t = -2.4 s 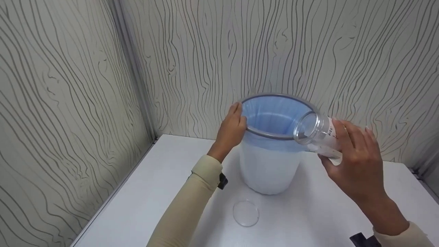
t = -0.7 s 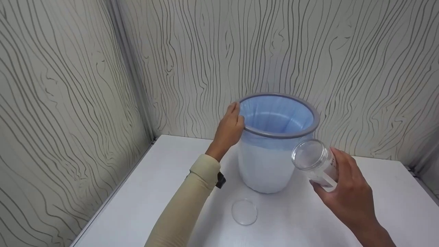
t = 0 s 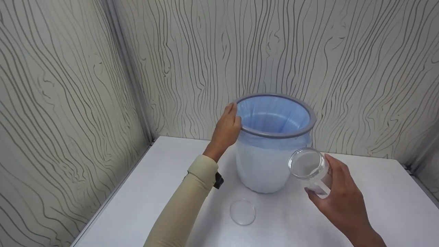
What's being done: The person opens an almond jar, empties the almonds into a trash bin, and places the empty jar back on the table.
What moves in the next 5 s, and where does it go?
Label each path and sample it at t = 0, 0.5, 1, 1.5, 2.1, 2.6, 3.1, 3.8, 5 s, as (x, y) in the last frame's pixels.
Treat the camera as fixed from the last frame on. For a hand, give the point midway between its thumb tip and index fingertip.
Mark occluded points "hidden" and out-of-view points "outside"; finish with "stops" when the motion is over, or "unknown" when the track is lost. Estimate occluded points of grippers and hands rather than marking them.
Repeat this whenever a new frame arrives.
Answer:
clear plastic almond jar: (313, 172) (312, 176) (310, 179) (310, 181) (307, 186) (306, 190) (303, 193) (302, 196) (299, 203)
right hand: (321, 179) (320, 182) (319, 186) (318, 188) (315, 192) (314, 197) (311, 200) (308, 204) (303, 210)

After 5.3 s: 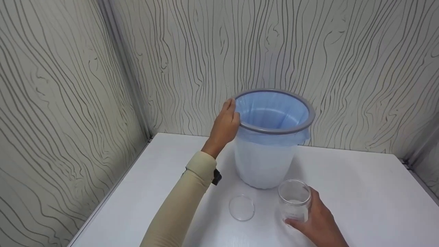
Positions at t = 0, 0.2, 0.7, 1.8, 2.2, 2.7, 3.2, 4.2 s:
clear plastic almond jar: (294, 202) (293, 202) (290, 204) (286, 208) (287, 210) (290, 212) (289, 214) (284, 213)
right hand: (299, 209) (298, 209) (296, 211) (292, 215) (292, 216) (295, 218) (295, 221) (292, 217)

